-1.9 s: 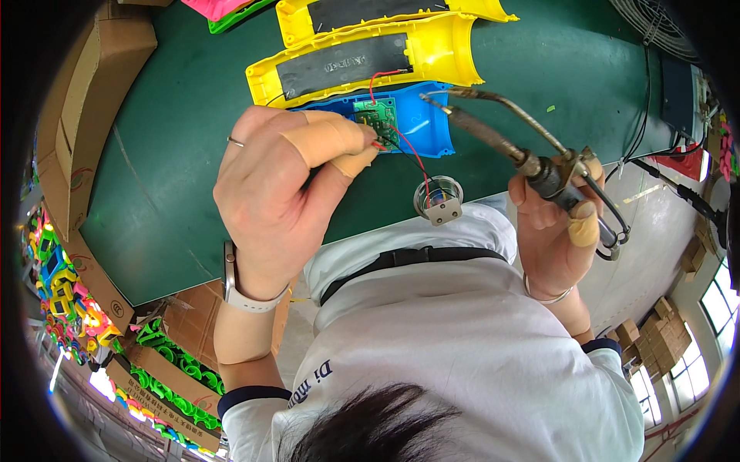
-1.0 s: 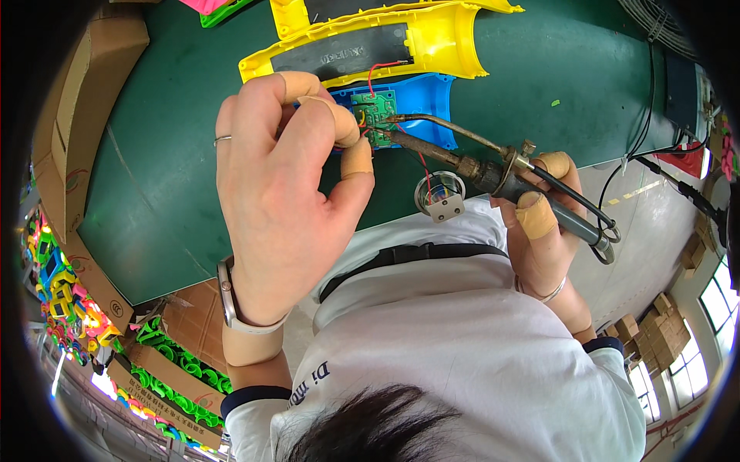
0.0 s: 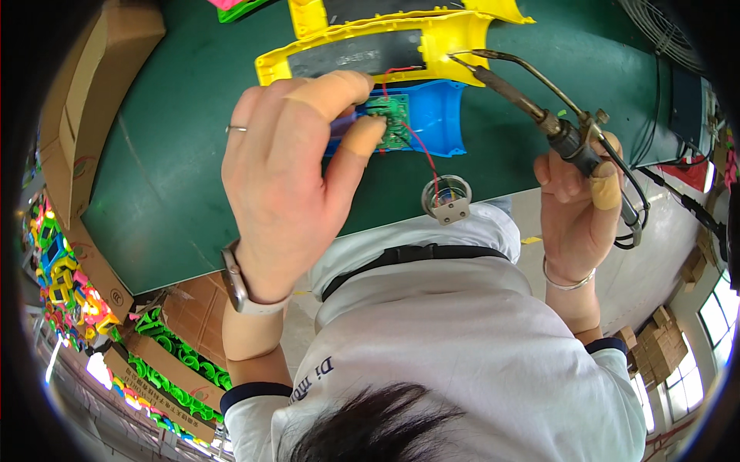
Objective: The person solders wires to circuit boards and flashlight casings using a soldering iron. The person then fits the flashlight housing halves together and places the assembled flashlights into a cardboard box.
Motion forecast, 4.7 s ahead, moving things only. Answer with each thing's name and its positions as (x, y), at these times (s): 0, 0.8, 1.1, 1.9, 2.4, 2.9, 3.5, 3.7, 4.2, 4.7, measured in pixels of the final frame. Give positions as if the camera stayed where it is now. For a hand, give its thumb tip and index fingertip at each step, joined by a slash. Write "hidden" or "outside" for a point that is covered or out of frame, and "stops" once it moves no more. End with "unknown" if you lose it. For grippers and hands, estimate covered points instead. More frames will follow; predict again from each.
soldering iron with solder feeder: (564, 139) (559, 146) (535, 153) (529, 148) (530, 151) (525, 160) (593, 119) (619, 117) (641, 105) (625, 99)
blue flashlight half with circuit board: (387, 119) (371, 122) (373, 120) (373, 120) (372, 119) (373, 122) (377, 115) (377, 115) (376, 151) (75, 119)
yellow flashlight half with solar panel: (372, 53) (372, 53) (372, 53) (372, 53) (372, 53) (372, 53) (372, 53) (381, 60) (371, 104) (60, 150)
left hand: (336, 122)/(347, 96) (340, 166)/(366, 153) (333, 161)/(361, 136) (334, 162)/(360, 141) (335, 163)/(362, 141) (335, 165)/(361, 143) (331, 148)/(346, 121) (309, 74)/(307, 31) (323, 185)/(316, 103) (91, 179)/(60, 186)
right hand: (611, 170)/(591, 140) (609, 161)/(585, 126) (575, 154)/(564, 125) (569, 149)/(554, 126) (577, 155)/(558, 125) (558, 173)/(556, 134) (639, 149)/(616, 116) (659, 150)/(642, 119) (674, 149)/(658, 103) (649, 129)/(632, 100)

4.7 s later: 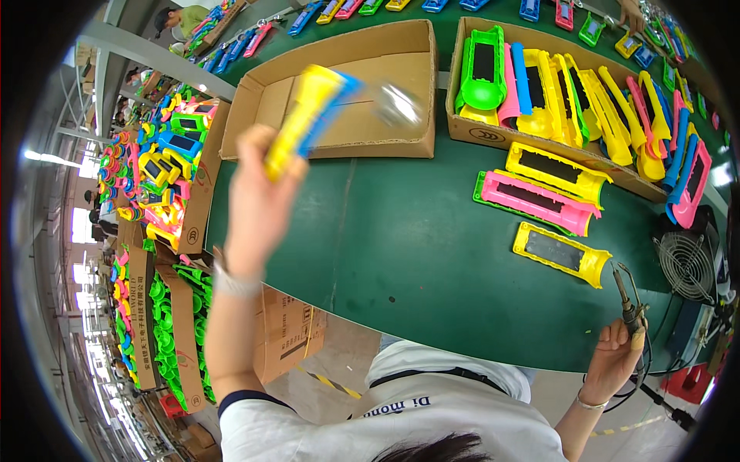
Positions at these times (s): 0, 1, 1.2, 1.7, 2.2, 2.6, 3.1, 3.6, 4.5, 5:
soldering iron with solder feeder: (631, 316) (639, 330) (641, 320) (645, 304) (646, 302) (649, 300) stops
blue flashlight half with circuit board: (325, 114) (258, 118) (258, 118) (258, 118) (258, 118) (258, 118) (258, 118) (261, 115) (388, 228) (399, 229)
yellow flashlight half with solar panel: (302, 118) (240, 125) (240, 125) (240, 125) (238, 120) (249, 120) (233, 105) (255, 102) (379, 207) (372, 214)
green flashlight half with circuit board: hidden outside outside (516, 292) (499, 297) stops
left hand: (300, 164)/(274, 134) (361, 18)/(345, 3) (340, 13)/(322, 2) (447, 283)/(470, 257) (240, 121)/(227, 118) (238, 114)/(235, 120) (229, 104)/(226, 106) (260, 124)/(247, 110) (351, 237)/(358, 187) (340, 247)/(335, 190)
right hand: (641, 335)/(636, 317) (644, 344)/(640, 322) (645, 335)/(640, 313) (650, 319)/(647, 296) (651, 319)/(649, 297) (652, 319)/(648, 304) (653, 319)/(648, 303) (652, 319)/(648, 299) (655, 318)/(652, 291) unknown

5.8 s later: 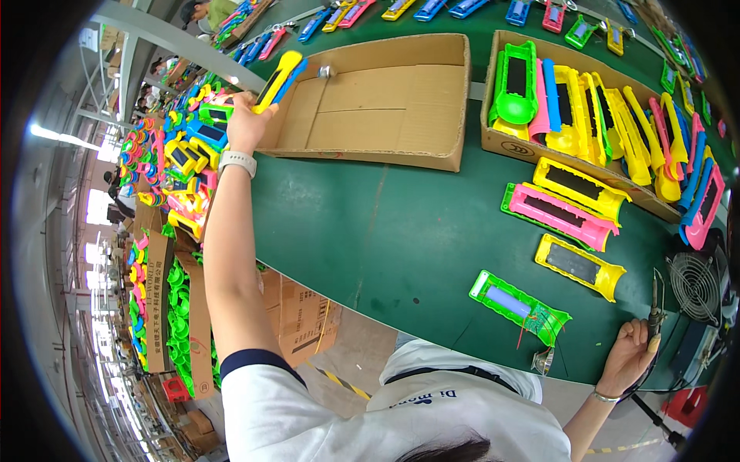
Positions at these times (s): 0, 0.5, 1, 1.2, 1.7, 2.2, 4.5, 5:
soldering iron with solder feeder: (656, 319) (655, 328) (649, 330) (640, 332) (621, 323) (593, 320) (620, 327) (627, 325)
blue flashlight half with circuit board: (288, 84) (315, 114) stops
yellow flashlight half with solar panel: (275, 83) (305, 109) stops
yellow flashlight half with solar panel: (579, 266) (579, 266) (562, 277) (547, 276) stops
left hand: (276, 106)/(249, 99) (315, 101)/(300, 97) (525, 269)/(543, 262) (522, 304)/(536, 294) (533, 287)/(538, 281) (531, 278)/(534, 272) stops
right hand: (656, 338)/(655, 316) (657, 344)/(656, 322) (655, 352)/(654, 327) (651, 355)/(651, 333) (642, 343)/(641, 320) (605, 332)/(613, 314) (634, 344)/(632, 325) (641, 344)/(639, 326)

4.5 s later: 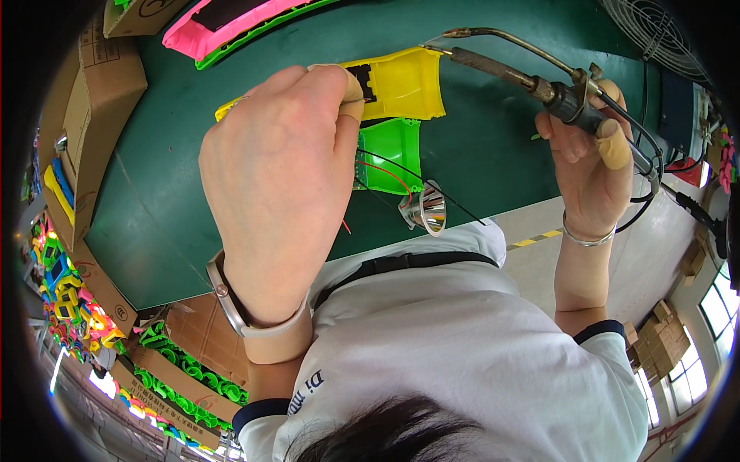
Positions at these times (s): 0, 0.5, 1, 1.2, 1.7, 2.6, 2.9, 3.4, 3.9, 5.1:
soldering iron with solder feeder: (564, 102) (576, 95) (581, 97) (548, 110) (439, 88) (367, 105) (370, 105) (431, 79) (475, 66) (469, 191)
green flashlight half with circuit board: (361, 159) (361, 159) (361, 159) (361, 159) (361, 159) (361, 159) (361, 159) (361, 159) (361, 159) (325, 146)
left hand: (336, 109)/(336, 95) (332, 110)/(332, 97) (386, 190)/(402, 173) (346, 186)/(334, 158) (242, 122)/(242, 113) (231, 119)/(232, 108) (230, 120)/(230, 109) (228, 122)/(229, 108) (225, 125)/(227, 112) (303, 186)/(301, 172)
right hand: (608, 128)/(585, 93) (620, 125)/(602, 94) (625, 132)/(607, 98) (597, 134)/(574, 96) (477, 117)/(479, 68) (395, 125)/(406, 77) (392, 128)/(401, 75) (470, 99)/(470, 56) (524, 102)/(521, 54) (496, 221)/(508, 174)

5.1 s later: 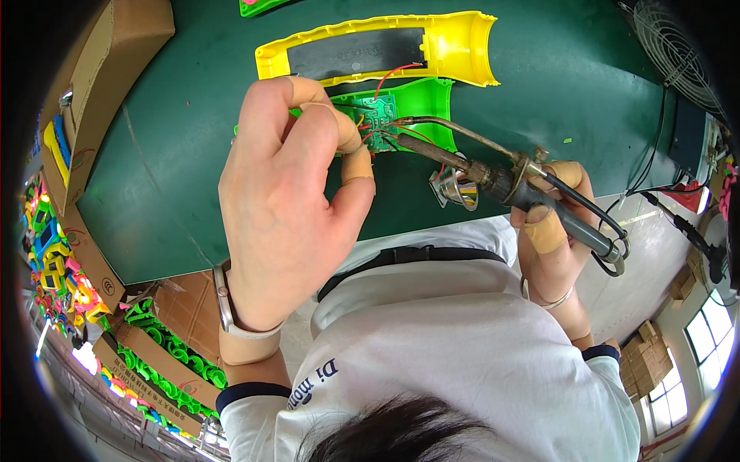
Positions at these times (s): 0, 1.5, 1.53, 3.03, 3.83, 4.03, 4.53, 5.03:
soldering iron with solder feeder: (502, 185) (507, 178) (508, 177) (556, 149) (515, 148) (516, 148) (565, 125) (614, 112)
green flashlight half with circuit board: (364, 120) (365, 121) (365, 121) (353, 125) (354, 123) (356, 123) (356, 124) (352, 130)
left hand: (336, 159)/(340, 143) (333, 162)/(336, 146) (334, 162)/(337, 146) (330, 173)/(348, 157) (312, 159)/(336, 143) (314, 159)/(346, 142) (313, 167)/(345, 141) (308, 75)/(329, 30)
right hand: (527, 216)/(539, 173) (536, 212)/(542, 169) (540, 211)/(545, 167) (600, 184)/(586, 131) (544, 162)/(541, 122) (547, 162)/(541, 124) (616, 153)/(583, 108) (655, 152)/(628, 107)

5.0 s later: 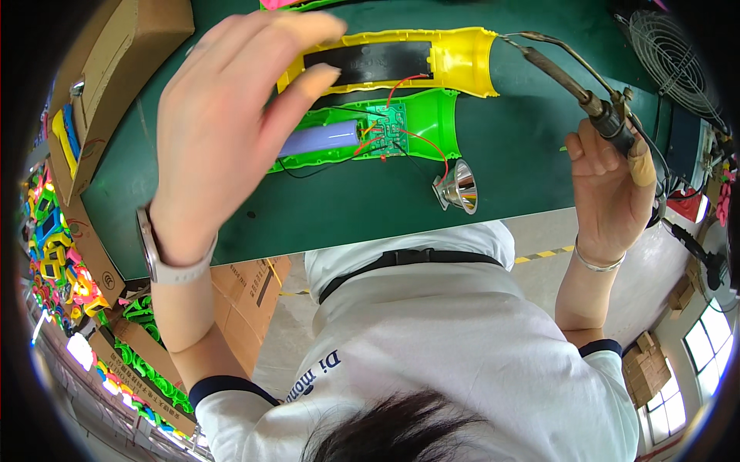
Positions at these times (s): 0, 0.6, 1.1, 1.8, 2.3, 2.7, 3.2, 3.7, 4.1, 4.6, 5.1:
soldering iron with solder feeder: (607, 119) (635, 123) (618, 117) (623, 136) (629, 125) (626, 111) (628, 113) (637, 132) (623, 124) (584, 120) (514, 103)
green flashlight half with circuit board: (361, 133) (371, 164) (68, 112) (71, 122) (74, 129) stops
yellow flashlight half with solar panel: (385, 62) (357, 133) (58, 127) (61, 135) (63, 140) stops
blue flashlight half with circuit board: hidden hidden hidden hidden hidden (338, 63) (369, 140) stops
pink flashlight half with solar panel: (283, 3) (283, 3) (283, 3) (283, 3) (283, 3) (283, 3) outside (429, 64) (422, 85) stops
left hand: (321, 80)/(343, 39) (312, 192)/(321, 107) (76, 142)/(56, 157) unknown
right hand: (647, 156)/(620, 114) (662, 154)/(643, 119) (646, 147)/(631, 129) (635, 153)/(622, 120) (639, 147)/(622, 112) (645, 135)/(627, 99) (648, 140)/(632, 107) (655, 155)/(636, 109) (652, 157)/(635, 120) (627, 157)/(607, 113) (560, 125)/(542, 87)

